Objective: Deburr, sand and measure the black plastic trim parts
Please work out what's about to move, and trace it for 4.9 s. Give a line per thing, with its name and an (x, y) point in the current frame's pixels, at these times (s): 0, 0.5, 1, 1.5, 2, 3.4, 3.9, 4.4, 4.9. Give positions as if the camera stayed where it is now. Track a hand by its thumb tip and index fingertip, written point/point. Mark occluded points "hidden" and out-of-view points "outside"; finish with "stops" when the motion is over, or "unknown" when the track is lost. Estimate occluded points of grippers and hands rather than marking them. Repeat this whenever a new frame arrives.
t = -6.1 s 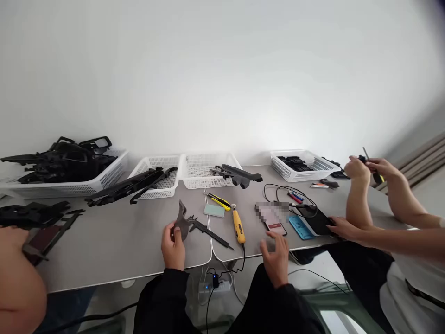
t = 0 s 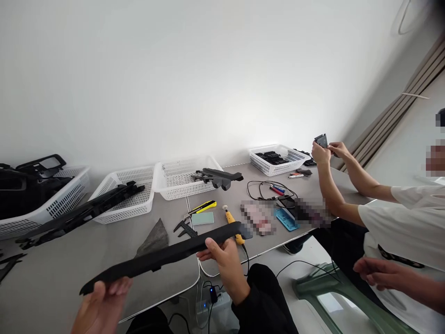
long black plastic trim part: (167, 254) (184, 236) (183, 239) (184, 239) (183, 239) (184, 239) stops
right hand: (205, 237)/(203, 247) (197, 235)/(201, 237) (197, 238)/(205, 240) (196, 239)/(206, 225) (197, 239)/(205, 225) (197, 237)/(205, 229) (200, 236)/(207, 237) (198, 238)/(207, 235) (203, 235)/(207, 239)

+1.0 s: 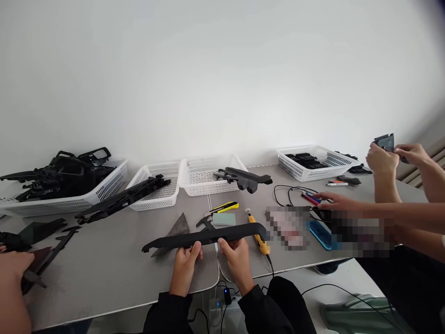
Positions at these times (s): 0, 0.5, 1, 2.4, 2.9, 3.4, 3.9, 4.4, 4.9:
long black plastic trim part: (205, 236) (206, 236) (205, 236) (206, 236) (206, 236) (208, 237) (209, 235) (210, 241) (211, 243)
left hand: (201, 239)/(200, 250) (203, 241)/(193, 262) (201, 241)/(193, 262) (193, 238)/(193, 261) (196, 239)/(195, 260) (203, 242)/(199, 257) (190, 239)/(201, 257) (201, 242)/(196, 260) (180, 241)/(190, 245)
right hand: (219, 237)/(226, 240) (218, 239)/(228, 225) (218, 238)/(227, 225) (219, 237)/(226, 229) (222, 236)/(228, 238) (220, 238)/(228, 236) (225, 235)/(229, 240) (244, 232)/(230, 246) (236, 235)/(232, 246)

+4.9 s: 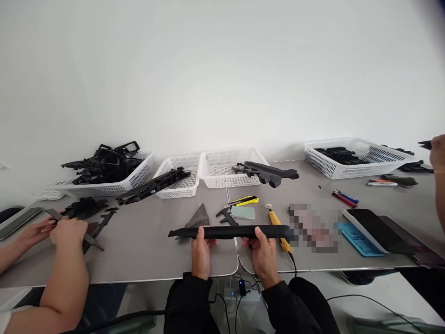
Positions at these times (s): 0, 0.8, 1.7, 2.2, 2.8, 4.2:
long black plastic trim part: (230, 232) (233, 231) (228, 234) (182, 231) (210, 239) (215, 244)
black caliper: (232, 221) (232, 221) (232, 221) (226, 233) (236, 218) (232, 200)
left hand: (201, 226)/(209, 232) (180, 233)/(200, 232) (190, 247)/(199, 233) (177, 219)/(187, 211) (212, 233)/(213, 223) (219, 244)/(217, 226)
right hand: (255, 226)/(251, 237) (262, 225)/(256, 225) (243, 242)/(248, 234) (229, 240)/(226, 231) (234, 222)/(232, 222) (235, 202)/(236, 209)

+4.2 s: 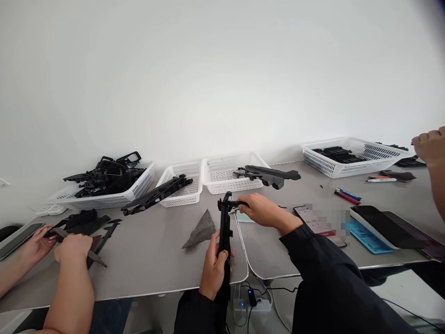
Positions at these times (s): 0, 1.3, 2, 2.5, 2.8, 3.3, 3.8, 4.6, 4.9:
black caliper: (238, 204) (235, 217) stops
right hand: (241, 206)/(242, 212) (238, 219)/(242, 226) (237, 220)/(239, 226) stops

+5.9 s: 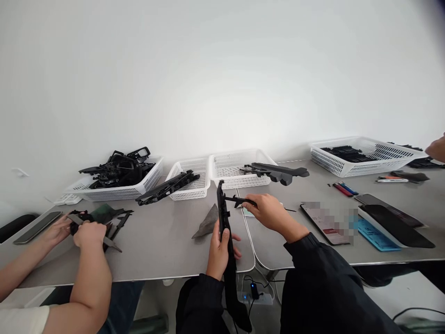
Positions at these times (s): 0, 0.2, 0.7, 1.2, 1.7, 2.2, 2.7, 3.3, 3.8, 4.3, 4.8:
long black plastic trim part: (227, 244) (227, 245) (228, 242) (228, 237) (228, 235) (228, 231) (228, 232) (233, 232) (228, 230) (228, 228) (231, 227)
black caliper: (241, 200) (237, 215) (238, 213) (238, 210) (239, 210) (238, 214) (240, 213) (245, 210) (240, 219) (240, 217) (243, 211)
left hand: (229, 227)/(225, 219) (231, 230)/(225, 226) (235, 235)/(228, 229) (234, 233)/(230, 225) (235, 234)/(230, 231) (233, 231)/(229, 227) (234, 231)/(232, 228) (238, 234)/(239, 229) (237, 237)/(232, 229) (238, 237)/(230, 232) (240, 238)/(236, 227)
right hand: (243, 204)/(246, 210) (240, 216)/(243, 222) (241, 215)/(242, 219) (241, 211)/(243, 217) (241, 212)/(243, 216) (242, 216)/(244, 222) (242, 214)/(247, 222) (246, 212)/(252, 219) (243, 222)/(247, 230) (242, 219)/(247, 226) (246, 213)/(250, 221)

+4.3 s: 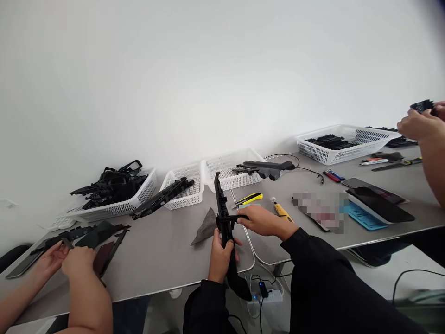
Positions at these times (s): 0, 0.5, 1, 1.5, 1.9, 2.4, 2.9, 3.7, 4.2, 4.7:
black caliper: (236, 218) (238, 212) (238, 221) (240, 235) (236, 239) (239, 239) (239, 240) (240, 241) (241, 246) (240, 246)
left hand: (235, 238)/(228, 234) (238, 238)/(233, 228) (234, 240)/(229, 225) (221, 227)/(224, 220) (222, 231)/(219, 218) stops
right hand: (238, 220)/(243, 225) (241, 213)/(245, 221) (242, 221)/(248, 229) (244, 238)/(247, 244) (240, 241)/(241, 244) (244, 241)/(245, 246) (245, 241)/(246, 246) (246, 241)/(247, 247) (246, 247)/(248, 253) (244, 246)/(248, 252)

